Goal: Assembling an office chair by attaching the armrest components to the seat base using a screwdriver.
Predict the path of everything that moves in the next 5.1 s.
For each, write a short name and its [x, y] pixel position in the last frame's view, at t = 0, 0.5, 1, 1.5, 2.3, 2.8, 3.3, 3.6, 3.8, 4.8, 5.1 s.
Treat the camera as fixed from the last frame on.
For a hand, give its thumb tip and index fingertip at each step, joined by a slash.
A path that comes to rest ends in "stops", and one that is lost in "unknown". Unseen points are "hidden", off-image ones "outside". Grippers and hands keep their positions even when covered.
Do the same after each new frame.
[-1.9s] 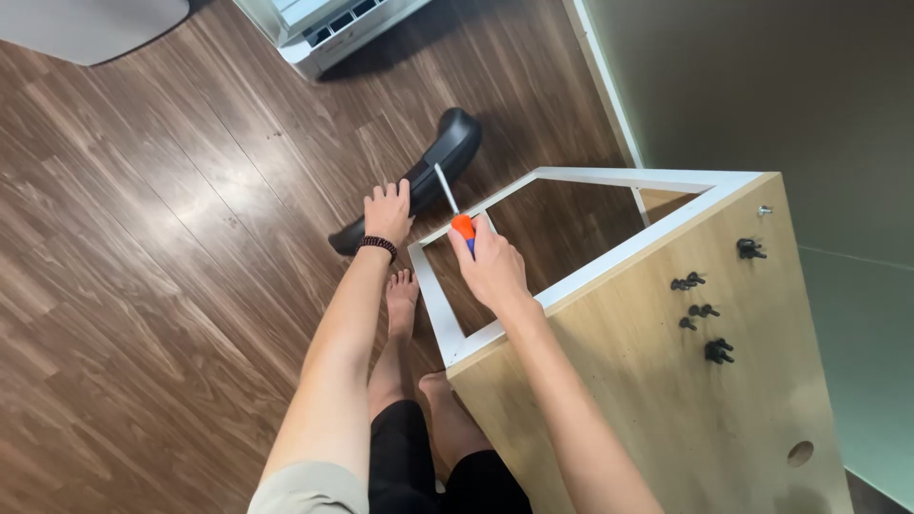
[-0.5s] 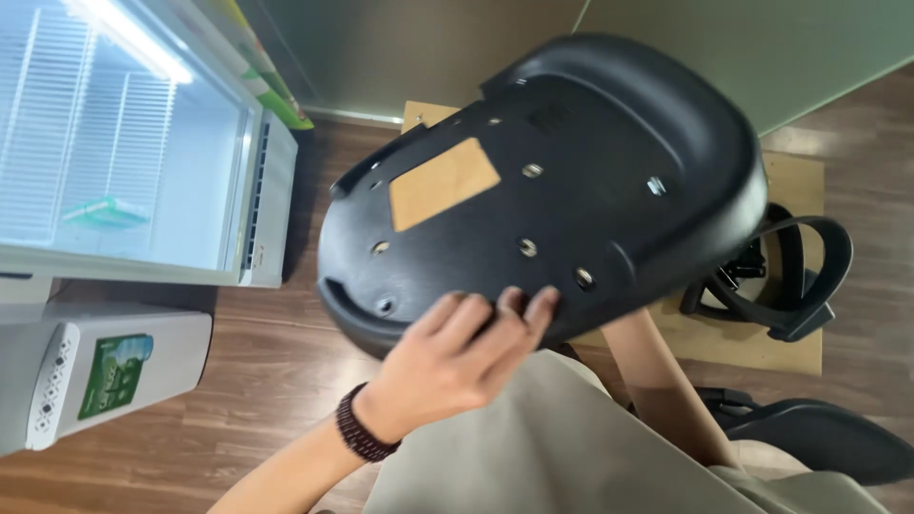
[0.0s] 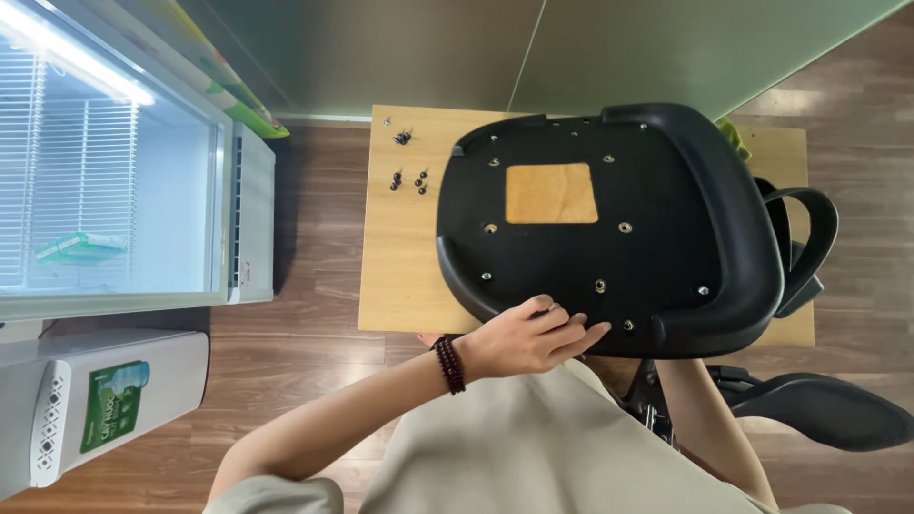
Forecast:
black chair seat base: [607, 231] [637, 261] [622, 261] [613, 256] [644, 265] [648, 271] stops
orange and blue screwdriver: hidden hidden hidden [729, 317] [734, 311] [782, 332] [790, 334] [817, 339] [904, 333] [763, 330] [834, 347]
black loop armrest: [803, 250] [803, 250] [803, 250] [803, 250] [803, 250] [803, 250] [803, 250] outside outside [727, 275] [648, 247]
left hand: [569, 335]/[606, 322] [595, 341]/[632, 337] [583, 348]/[618, 346] [581, 351]/[618, 343] [678, 310]/[688, 288] [711, 320]/[719, 303] [677, 315]/[681, 307] [678, 316]/[682, 308] [697, 315]/[702, 306] [642, 259]/[650, 239] [732, 292]/[723, 249]
right hand: [592, 244]/[575, 239] [657, 266]/[636, 265] [733, 307]/[707, 307] [707, 307]/[707, 296] [715, 298]/[707, 312] [771, 346]/[789, 325] [779, 340]/[793, 336] [804, 340]/[823, 339] [875, 330]/[888, 326] [741, 323]/[711, 328] [808, 336]/[805, 336]

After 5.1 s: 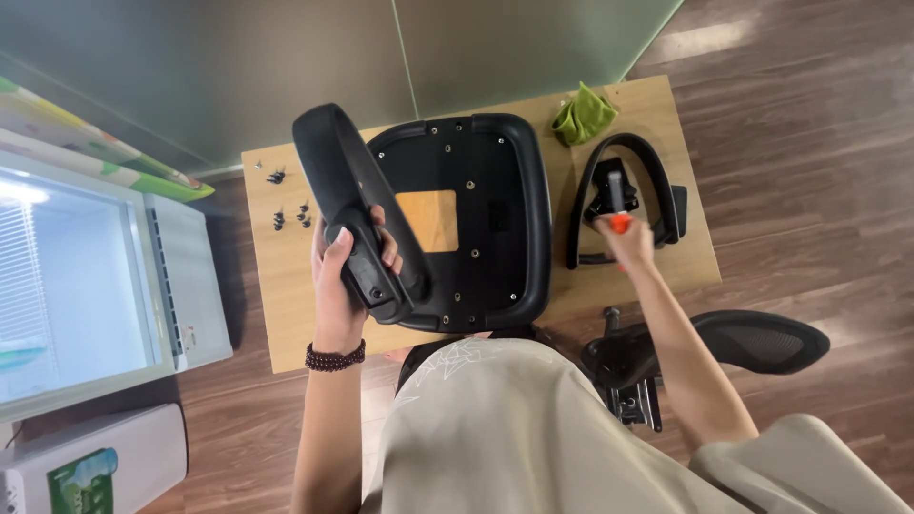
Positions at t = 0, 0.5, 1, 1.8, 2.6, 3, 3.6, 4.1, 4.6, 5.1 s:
orange and blue screwdriver: [620, 223] [640, 212] [646, 212] [621, 147] [352, 244] [364, 245] [460, 226] [459, 233] [435, 228] [371, 173]
black loop armrest: [363, 214] [361, 263] [374, 257] [382, 247] [402, 258] [407, 254] [396, 254] [396, 255] [391, 263] [367, 269]
glossy black metal bracket: [613, 186] [613, 186] [607, 191] [558, 174] [379, 282] [376, 282] [411, 242] [413, 248] [396, 240] [362, 244]
left hand: [347, 233]/[355, 197] [356, 258]/[361, 229] [321, 231]/[368, 214] [334, 219]/[356, 219] [366, 272]/[372, 226] [357, 271]/[362, 226] [364, 253]/[360, 217] [362, 253]/[360, 217] [342, 247]/[343, 226] [306, 257]/[317, 237]
right hand: [596, 223]/[599, 223] [616, 205]/[627, 219] [623, 199]/[630, 209] [587, 146]/[598, 155] [348, 252]/[361, 233] [337, 266]/[354, 245] [429, 239]/[439, 243] [427, 248]/[447, 256] [407, 241]/[424, 247] [366, 187]/[360, 175]

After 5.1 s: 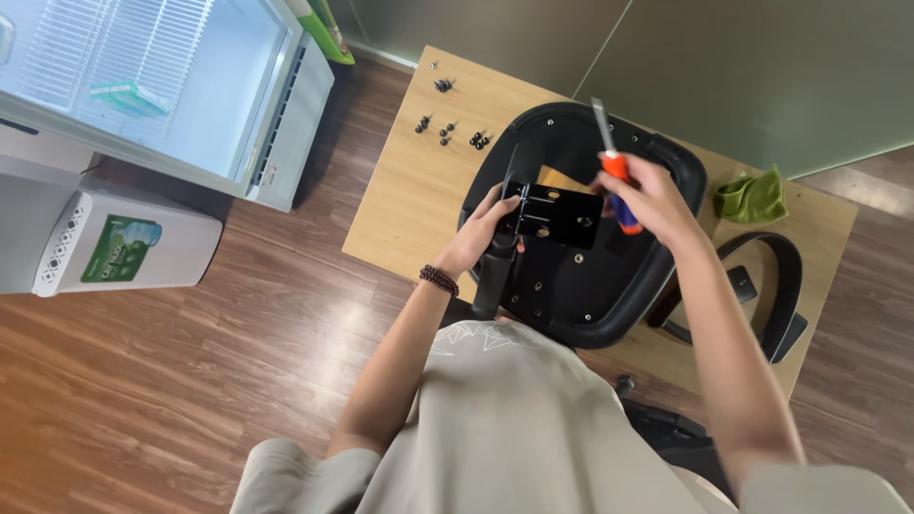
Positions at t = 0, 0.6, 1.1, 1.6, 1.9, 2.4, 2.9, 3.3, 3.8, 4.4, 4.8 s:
orange and blue screwdriver: [614, 166] [519, 129] [520, 122] [524, 117] [524, 125] [498, 125] [489, 120] [511, 94] [592, 119] [634, 157] [583, 189]
black loop armrest: [506, 228] [513, 222] [525, 217] [523, 218] [522, 222] [526, 225] [532, 212] [531, 215] [528, 224] [533, 239] [528, 248]
glossy black metal bracket: [554, 216] [566, 225] [578, 232] [576, 235] [577, 236] [578, 241] [593, 237] [593, 242] [586, 242] [598, 245] [593, 252]
small black screw: hidden hidden hidden hidden hidden hidden hidden [502, 115] [559, 142] [585, 173] hidden
left hand: [515, 198]/[525, 186] [522, 203]/[527, 182] [533, 205]/[530, 186] [529, 209]/[528, 187] [531, 210]/[529, 189] [531, 215]/[529, 193] [543, 212]/[538, 190] [543, 215]/[537, 194] [543, 213]/[542, 190] [556, 214]/[551, 193] [553, 222]/[550, 197]
right hand: [605, 175]/[599, 159] [519, 142]/[521, 128] [519, 134]/[524, 116] [521, 128]/[527, 112] [523, 133]/[531, 120] [494, 139]/[499, 128] [490, 131]/[491, 122] [508, 115]/[507, 100] [570, 144]/[552, 142] [597, 175]/[594, 168] [556, 202]/[584, 195]

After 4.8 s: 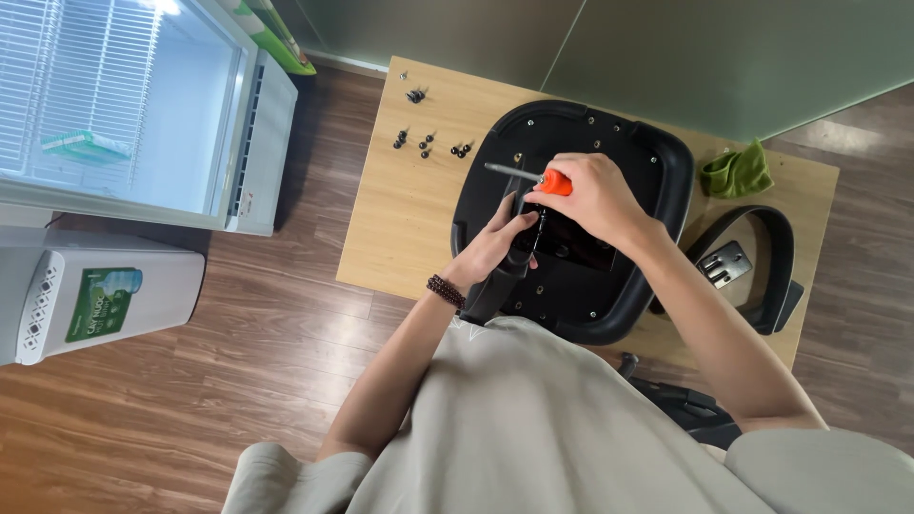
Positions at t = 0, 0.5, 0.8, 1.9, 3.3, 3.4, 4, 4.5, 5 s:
orange and blue screwdriver: [554, 181] [555, 198] [549, 195] [552, 202] [559, 204] [556, 205] [553, 208] [560, 208] [559, 204]
right hand: [529, 198]/[556, 187] [536, 209]/[538, 196] [535, 214]/[545, 196] [535, 218]/[544, 200] stops

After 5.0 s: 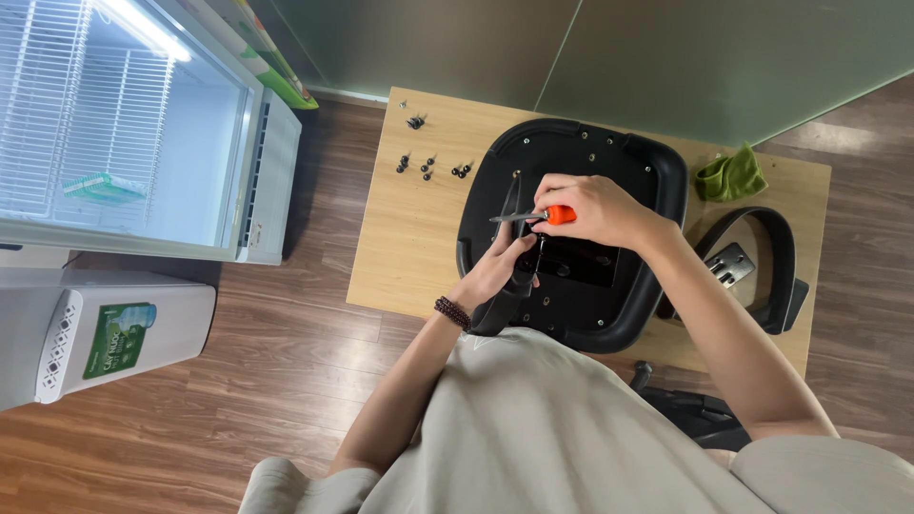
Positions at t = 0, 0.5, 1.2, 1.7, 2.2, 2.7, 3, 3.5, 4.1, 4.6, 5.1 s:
orange and blue screwdriver: [558, 214] [555, 216] [561, 218] [569, 215] [574, 216] [566, 216] [570, 218] [571, 215] [595, 183] [608, 201] [625, 169]
right hand: [543, 230]/[544, 216] [537, 233]/[545, 217] [541, 233]/[544, 219] [547, 226]/[561, 214] [556, 227]/[556, 212] [546, 228]/[558, 213] [549, 231]/[551, 213] [543, 236]/[552, 213] [582, 206]/[588, 152] [616, 221]/[620, 155] [652, 149]/[669, 95]

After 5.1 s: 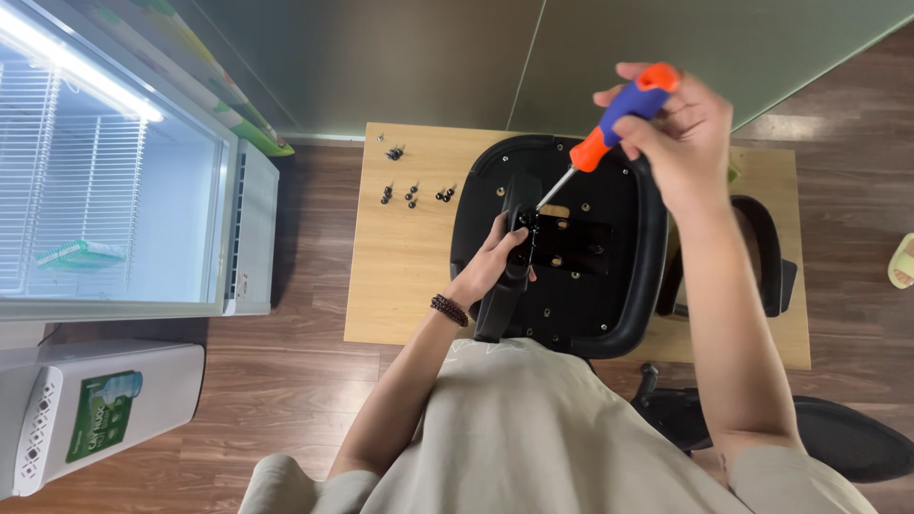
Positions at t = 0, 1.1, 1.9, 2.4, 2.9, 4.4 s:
orange and blue screwdriver: [590, 150] [524, 188] [530, 191] [534, 188] [537, 184] [540, 184]
right hand: [611, 127]/[618, 75] [522, 186]/[495, 138] [522, 185]/[501, 136] [523, 179]/[509, 133] [537, 172]/[519, 139] [549, 176]/[535, 119]

